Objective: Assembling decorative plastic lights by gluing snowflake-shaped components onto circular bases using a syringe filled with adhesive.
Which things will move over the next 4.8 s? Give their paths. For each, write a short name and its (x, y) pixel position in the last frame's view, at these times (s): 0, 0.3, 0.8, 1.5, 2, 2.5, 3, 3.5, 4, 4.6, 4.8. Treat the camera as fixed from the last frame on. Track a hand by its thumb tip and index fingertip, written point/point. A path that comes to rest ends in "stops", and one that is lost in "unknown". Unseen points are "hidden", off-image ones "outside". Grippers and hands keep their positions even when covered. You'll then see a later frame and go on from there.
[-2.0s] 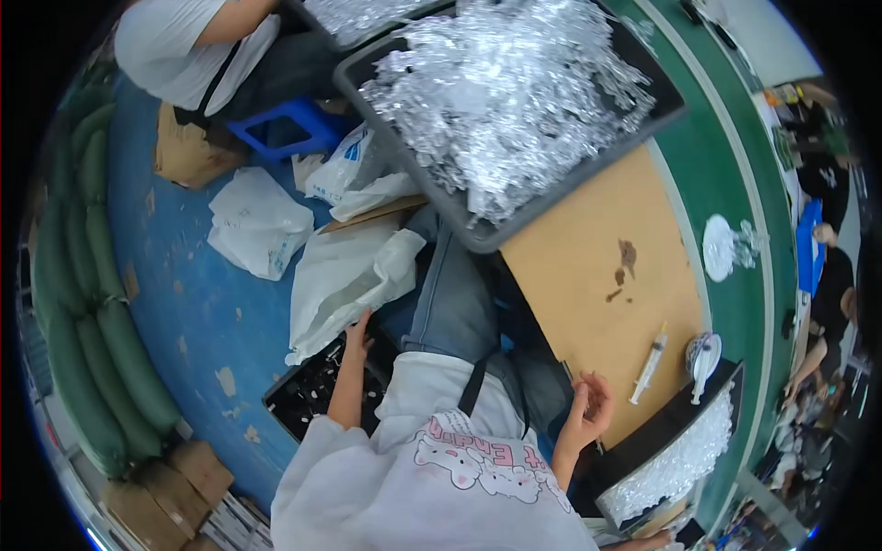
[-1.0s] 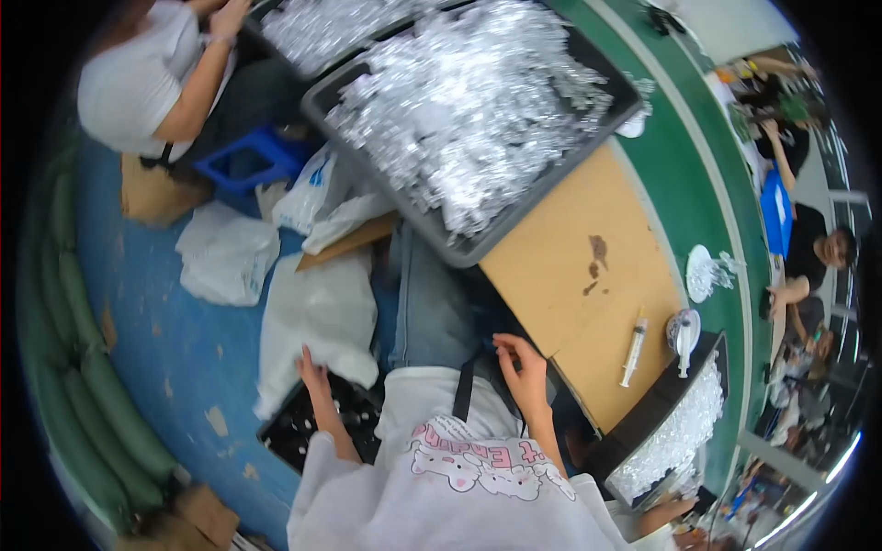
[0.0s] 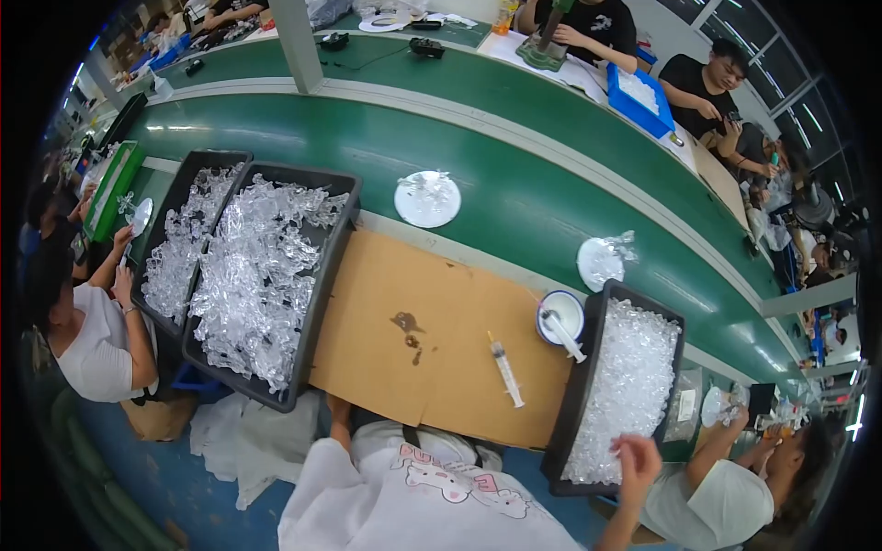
white round base with clear cross: (427, 198) (427, 198) (455, 216) (414, 275) (394, 311) (394, 320) (391, 338) stops
clear plastic figurine: hidden hidden hidden hidden hidden (336, 208) (459, 309) (431, 320) (430, 340) (446, 327) (448, 326)
left hand: (335, 383)/(333, 379) (343, 404)/(341, 400) (349, 372)/(352, 372) (341, 418)/(349, 410) (405, 344)/(378, 300) (401, 355)/(381, 314) (392, 371)/(371, 322) stops
right hand: (622, 447)/(623, 440) (502, 226)/(514, 181) (494, 205)/(495, 191) (402, 239)/(422, 196) (405, 279)/(414, 265) (346, 205)/(366, 195) (456, 312)/(464, 285) (423, 330)/(430, 313) (426, 342)/(428, 325) (439, 330)/(442, 321) (444, 328)/(449, 319)

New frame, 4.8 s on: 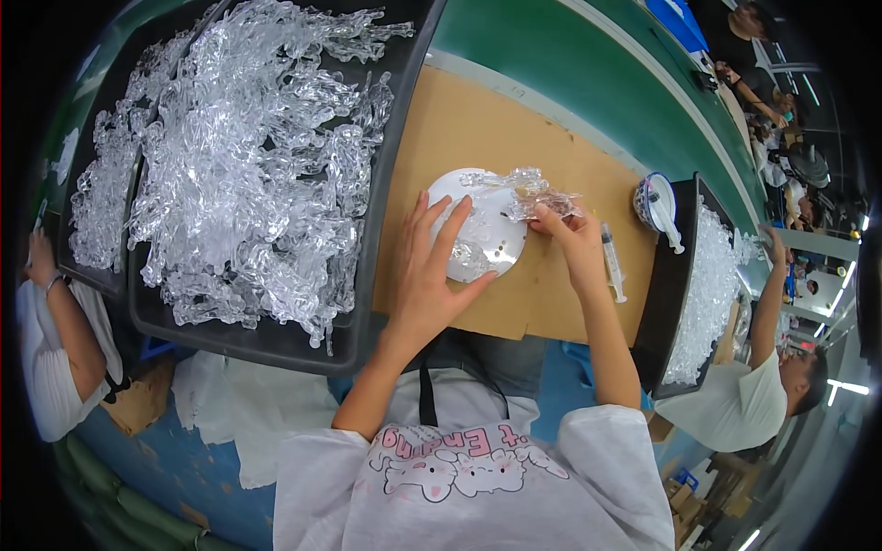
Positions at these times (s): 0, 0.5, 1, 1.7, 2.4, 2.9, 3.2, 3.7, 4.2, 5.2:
white round base with clear cross: (475, 225) (467, 223) (460, 221) (446, 213) (459, 211) (462, 211) (462, 212) (464, 212) (460, 211) (447, 208)
clear plastic figurine: (540, 208) (512, 212) (462, 201) (451, 190) (463, 186) (470, 184) (473, 183) (478, 182) (478, 182) (453, 181)
small clear plastic piece: hidden hidden hidden (712, 261) (503, 222) (495, 230) (493, 230) (508, 227) (484, 224) (472, 216)
right hand: (540, 209)/(536, 199) (511, 222)/(521, 196) (546, 257)/(555, 230) (710, 265)/(719, 262) (507, 235)/(503, 221) (492, 240)/(500, 226) (489, 238)/(497, 225) (519, 232)/(513, 224) (504, 227)/(495, 228) (602, 270)/(616, 244)

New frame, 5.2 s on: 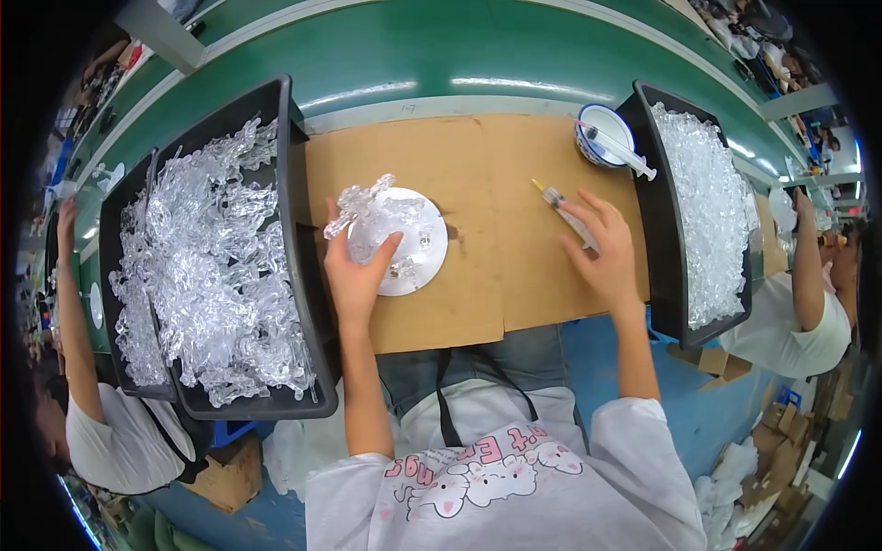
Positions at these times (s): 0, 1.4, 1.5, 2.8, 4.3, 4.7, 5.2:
white round base with clear cross: (400, 241) (412, 231) (410, 231) (406, 234) (413, 229) (396, 243) (396, 243)
syringe with yellow needle: (568, 216) (474, 234) (472, 235) (478, 236) (489, 264) (484, 265) (497, 262)
clear plastic figurine: (389, 218) (399, 216) (398, 217) (396, 220) (403, 215) (383, 232) (379, 235)
left hand: (391, 234)/(358, 212) (369, 268)/(360, 245) (373, 255)/(369, 226) (368, 244)/(377, 215) (400, 265)/(402, 236) (407, 304)/(401, 274) (398, 295)/(397, 269)
right hand: (574, 235)/(572, 203) (505, 253)/(492, 245) (503, 254)/(490, 245) (508, 255)/(499, 247) (517, 281)/(508, 271) (515, 284)/(503, 274) (529, 284)/(517, 273)

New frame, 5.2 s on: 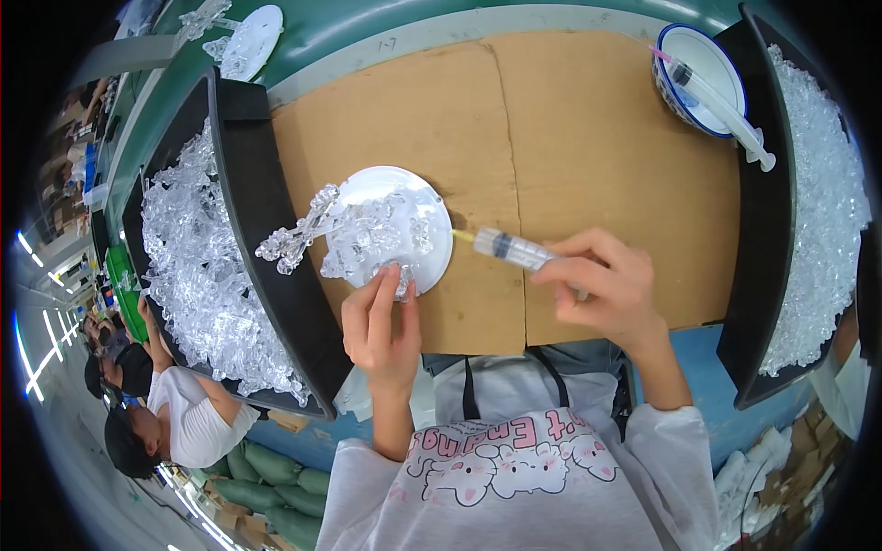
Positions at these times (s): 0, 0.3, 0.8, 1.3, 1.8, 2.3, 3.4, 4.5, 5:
white round base with clear cross: (391, 231) (386, 235) (395, 229) (377, 201) (341, 185) (281, 187) (137, 144) stops
white round base with clear cross: (251, 44) (251, 44) (251, 44) (251, 44) (251, 44) outside (417, 322) (342, 298) (388, 264)
syringe with yellow needle: (524, 253) (582, 239) (599, 229) (617, 168) (630, 181) stops
clear plastic figurine: (372, 220) (363, 224) (369, 212) (362, 177) (350, 148) (328, 133) hidden hidden hidden
small clear plastic piece: (422, 236) (417, 243) (430, 234) (421, 192) (416, 161) (398, 143) hidden hidden hidden
clear plastic figurine: hidden hidden hidden hidden hidden hidden hidden (374, 326) (527, 201)
left hand: (405, 285)/(393, 267) (399, 288)/(380, 276) (407, 282)/(381, 275) (400, 248)/(376, 236) (389, 222)/(358, 209) (377, 206)/(338, 196) (347, 214)/(315, 177) (386, 365)/(393, 281) (430, 323)/(390, 301)
right hand: (565, 285)/(545, 279) (613, 276)/(600, 260) (622, 267)/(612, 252) (635, 208)/(644, 167) unknown

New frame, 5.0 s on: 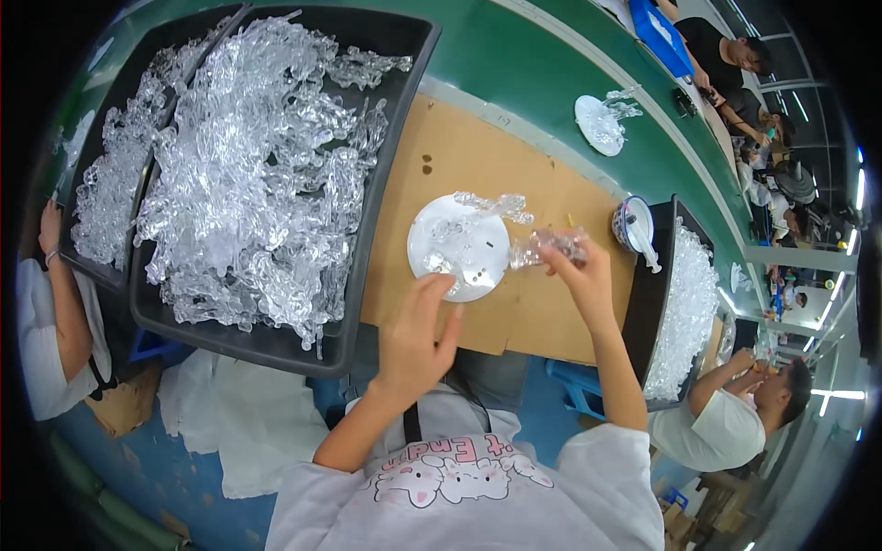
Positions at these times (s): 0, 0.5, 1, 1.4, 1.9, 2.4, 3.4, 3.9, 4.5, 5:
white round base with clear cross: (458, 247) (450, 248) (457, 246) (451, 250) (432, 247) (450, 246) (443, 248) (433, 239) (438, 258) (455, 267)
syringe with yellow needle: (588, 262) (588, 262) (588, 262) (588, 262) (588, 262) (588, 262) (588, 262) (578, 267) (552, 299) (575, 311)
clear plastic figurine: (547, 249) (525, 241) (510, 243) (453, 227) (441, 229) (459, 227) (451, 230) (444, 222) (449, 251) (461, 263)
small clear plastic piece: hidden hidden hidden hidden (681, 277) (525, 290) (480, 262) (459, 259) (475, 285) (493, 294)
left hand: (458, 308)/(449, 274) (427, 295)/(431, 276) (441, 283)/(446, 262) (458, 240)/(425, 181) (432, 209)/(431, 199) (444, 213)/(440, 199) (438, 212)/(442, 201) (431, 202)/(431, 194) (433, 238)/(436, 203) (454, 248)/(443, 216)
right hand: (540, 257)/(539, 241) (515, 243)/(521, 236) (498, 250)/(516, 234) (599, 281)/(609, 261) (676, 277)/(681, 277) (537, 292)/(544, 277) (499, 280)/(484, 273) (576, 290)/(580, 270) (555, 337)/(557, 320) (568, 361)/(571, 333)

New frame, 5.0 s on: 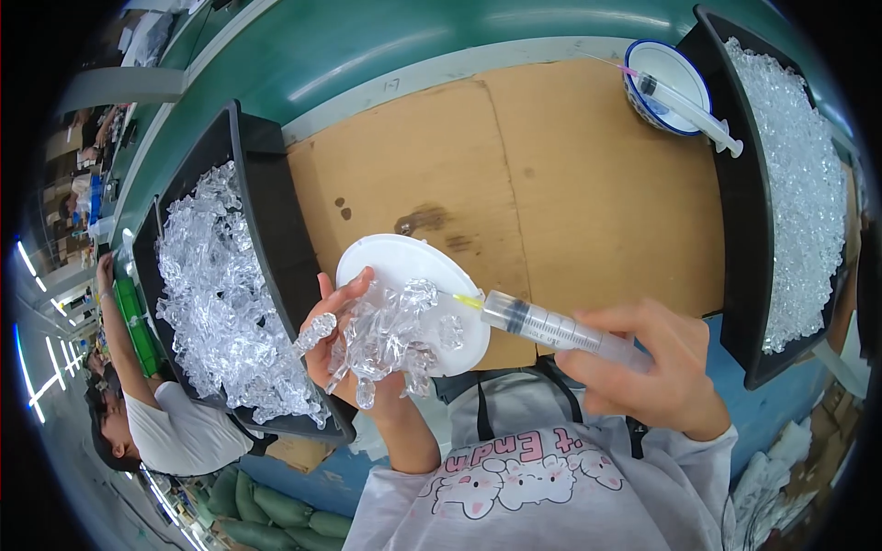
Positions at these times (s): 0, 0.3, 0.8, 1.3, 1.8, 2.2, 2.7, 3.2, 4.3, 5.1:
white round base with clear cross: (413, 306) (413, 313) (409, 310) (412, 300) (414, 281) (413, 275) (416, 256) (415, 257) (410, 272) (411, 271)
syringe with yellow needle: (558, 331) (554, 338) (550, 333) (543, 310) (533, 281) (527, 260) (536, 263) (535, 285) (529, 292) (559, 288)
clear plastic figurine: (386, 325) (391, 333) (392, 331) (396, 317) (401, 294) (403, 283) (401, 258) (400, 264) (390, 277) (388, 275)
small clear plastic piece: (451, 332) (453, 339) (450, 334) (447, 319) (446, 296) (445, 287) (448, 269) (448, 270) (441, 286) (439, 284)
left hand: (363, 321)/(340, 292) (371, 327)/(341, 300) (363, 322)/(346, 301) (356, 304)/(350, 285) (370, 285)/(359, 264) (373, 274)/(350, 259) (404, 306)/(378, 286) (403, 295)/(395, 275) (437, 320)/(433, 302) (418, 322)/(415, 305)
right hand: (567, 402)/(568, 359) (563, 409)/(568, 366) (560, 406)/(565, 357) (562, 363)/(556, 335) (549, 342)/(547, 309) (553, 314)/(541, 282) (577, 298)/(552, 281) (577, 319)/(553, 303) (562, 325)/(546, 309) (595, 321)/(581, 309)

